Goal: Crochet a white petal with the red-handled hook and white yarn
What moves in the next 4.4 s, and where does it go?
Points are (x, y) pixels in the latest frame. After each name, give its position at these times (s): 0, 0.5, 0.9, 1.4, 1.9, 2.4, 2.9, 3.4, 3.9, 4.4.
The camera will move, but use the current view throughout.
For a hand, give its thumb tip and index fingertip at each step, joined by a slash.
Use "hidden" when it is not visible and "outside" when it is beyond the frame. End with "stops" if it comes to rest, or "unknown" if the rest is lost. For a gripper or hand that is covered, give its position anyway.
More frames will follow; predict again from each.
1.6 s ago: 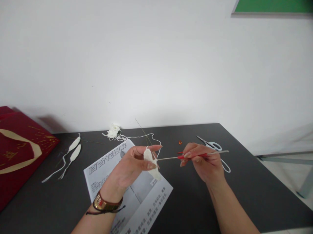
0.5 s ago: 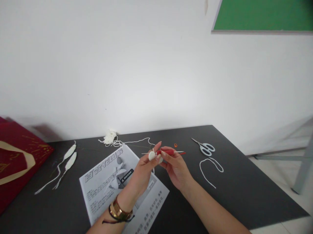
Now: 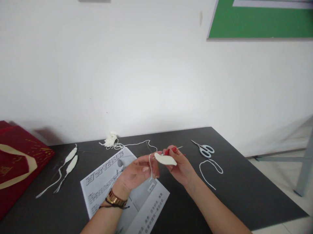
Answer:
red-handled crochet hook: (170, 151) (169, 153) (173, 153) (174, 155) (170, 153) (173, 154) (168, 151) (169, 161) (167, 154) (174, 155)
white crocheted petal with working yarn: (166, 159) (166, 166) (171, 164) (165, 172) (161, 166) (161, 165) (161, 162) (154, 160) (158, 164) (160, 176)
left hand: (149, 168)/(161, 156) (154, 172)/(154, 170) (151, 160)/(147, 178) (159, 174)/(156, 145) (160, 166)/(152, 140) (159, 165)/(150, 140) (158, 162)/(150, 139) (156, 157)/(142, 140) (153, 163)/(150, 143) (156, 174)/(156, 150)
right hand: (169, 151)/(169, 150) (168, 154)/(168, 156) (172, 154)/(172, 154) (164, 163)/(166, 162) (165, 154)/(166, 154) (166, 155)/(168, 156) (170, 148)/(167, 149) (164, 161)/(159, 158) (168, 152)/(165, 153) (174, 151)/(173, 155)

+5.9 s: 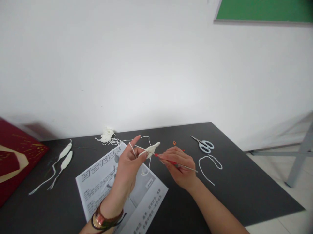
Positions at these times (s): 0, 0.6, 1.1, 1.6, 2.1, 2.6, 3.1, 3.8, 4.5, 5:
red-handled crochet hook: (169, 161) (165, 166) (176, 159) (176, 148) (169, 148) (168, 151) (168, 149) (163, 167) (174, 153) (175, 151)
white crocheted petal with working yarn: (151, 150) (151, 149) (153, 157) (157, 162) (152, 152) (152, 155) (152, 156) (150, 153) (146, 163) (147, 168)
left hand: (148, 151)/(139, 137) (148, 150)/(136, 131) (150, 156)/(146, 134) (153, 162)/(154, 158) (153, 155)/(150, 137) (151, 156)/(153, 140) (156, 156)/(146, 136) (153, 154)/(148, 139) (147, 163)/(149, 142) (149, 169)/(154, 148)
right hand: (163, 160)/(159, 158) (162, 168)/(154, 163) (171, 159)/(167, 158) (175, 143)/(173, 147) (169, 145)/(166, 147) (168, 147)/(167, 149) (168, 145)/(166, 147) (161, 167)/(153, 164) (172, 154)/(170, 154) (175, 149)/(172, 151)

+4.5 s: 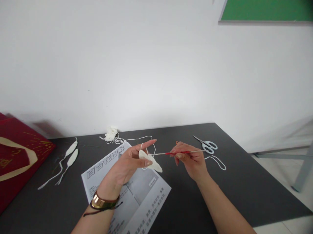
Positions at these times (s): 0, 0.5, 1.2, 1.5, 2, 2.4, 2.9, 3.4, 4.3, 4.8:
red-handled crochet hook: (179, 153) (179, 150) (174, 148) (168, 166) (175, 151) (179, 153) (181, 157) (181, 157) (182, 155) (172, 146)
white crocheted petal with working yarn: (151, 162) (152, 166) (156, 154) (154, 152) (152, 157) (149, 166) (147, 173) (149, 170) (149, 174) (157, 154)
left hand: (151, 162)/(153, 141) (153, 167)/(157, 147) (159, 155)/(154, 137) (158, 152)/(150, 135) (153, 157)/(153, 139) (149, 168)/(157, 147) (146, 175)/(158, 156) (149, 174)/(158, 154) (150, 179)/(159, 163) (160, 156)/(158, 139)
right hand: (176, 154)/(174, 154) (179, 149)/(176, 150) (173, 146)/(170, 146) (165, 166)/(159, 160) (175, 150)/(172, 150) (179, 153)/(176, 154) (182, 157)/(178, 157) (181, 158)/(179, 157) (183, 154)/(180, 155) (174, 143)/(172, 143)

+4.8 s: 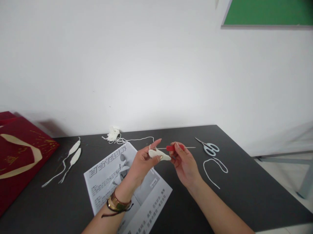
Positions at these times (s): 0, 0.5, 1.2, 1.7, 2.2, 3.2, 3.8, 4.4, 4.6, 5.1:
red-handled crochet hook: (174, 148) (175, 149) (186, 147) (183, 150) (179, 148) (174, 149) stops
white crocheted petal with working yarn: (159, 155) (160, 156) (179, 162) (174, 166) (166, 159) (165, 160) stops
left hand: (162, 157)/(160, 140) (164, 156)/(161, 143) (155, 166)/(159, 167) (153, 148)/(163, 147) (164, 158)/(156, 138) (164, 160)/(158, 138) (165, 161)/(159, 139) (163, 162)/(158, 138) stops
right hand: (176, 144)/(174, 144) (168, 150)/(168, 148) (179, 152)/(180, 152) (175, 156)/(177, 155) (168, 153)/(170, 152) (172, 146)/(171, 148) stops

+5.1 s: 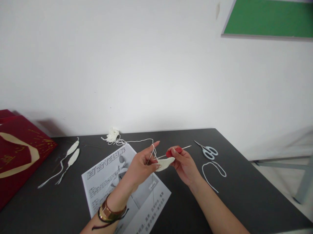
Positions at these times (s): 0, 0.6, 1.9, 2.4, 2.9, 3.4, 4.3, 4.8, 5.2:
red-handled crochet hook: (174, 152) (176, 161) (182, 163) (170, 179) (169, 178) (177, 175) (188, 166) (181, 154) (177, 153)
white crocheted petal with working yarn: (164, 164) (158, 161) (163, 176) (156, 163) (155, 156) (161, 155) (162, 166) (164, 168) (159, 158)
left hand: (162, 165)/(157, 142) (159, 161)/(156, 143) (159, 175)/(161, 153) (152, 163)/(153, 145) (152, 157)/(150, 139) (158, 156)/(153, 140) (160, 166)/(163, 155) (163, 169)/(164, 151) (161, 159)/(159, 143)
right hand: (173, 149)/(171, 151) (168, 161)/(166, 159) (174, 165)/(172, 167) (162, 178)/(158, 177) (163, 178)/(157, 172) (170, 170)/(164, 164) (181, 166)/(176, 165) (178, 149)/(174, 154) (175, 149)/(171, 153)

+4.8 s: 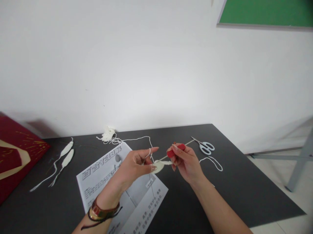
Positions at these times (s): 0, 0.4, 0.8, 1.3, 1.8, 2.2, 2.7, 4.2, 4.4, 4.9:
red-handled crochet hook: (176, 150) (172, 150) (171, 151) (169, 151) (173, 163) (176, 158) (176, 159) (184, 157) (177, 151) (173, 151)
white crocheted petal with working yarn: (159, 166) (154, 156) (153, 157) (152, 154) (152, 157) (154, 164) (152, 159) (154, 174) (155, 165) (154, 156)
left hand: (158, 167)/(159, 148) (156, 156)/(154, 140) (155, 155)/(150, 138) (154, 153)/(146, 138) (154, 156)/(154, 141) (154, 163)/(155, 144) (154, 160)/(152, 142) (152, 172)/(157, 154) (155, 166)/(158, 155) (156, 157)/(157, 147)
right hand: (173, 146)/(170, 151) (170, 146)/(166, 150) (169, 147)/(165, 148) (167, 149)/(163, 148) (164, 161)/(160, 158) (170, 157)/(167, 157) (170, 158)/(166, 156) (181, 157)/(177, 158) (175, 147)/(172, 150) (170, 149)/(166, 149)

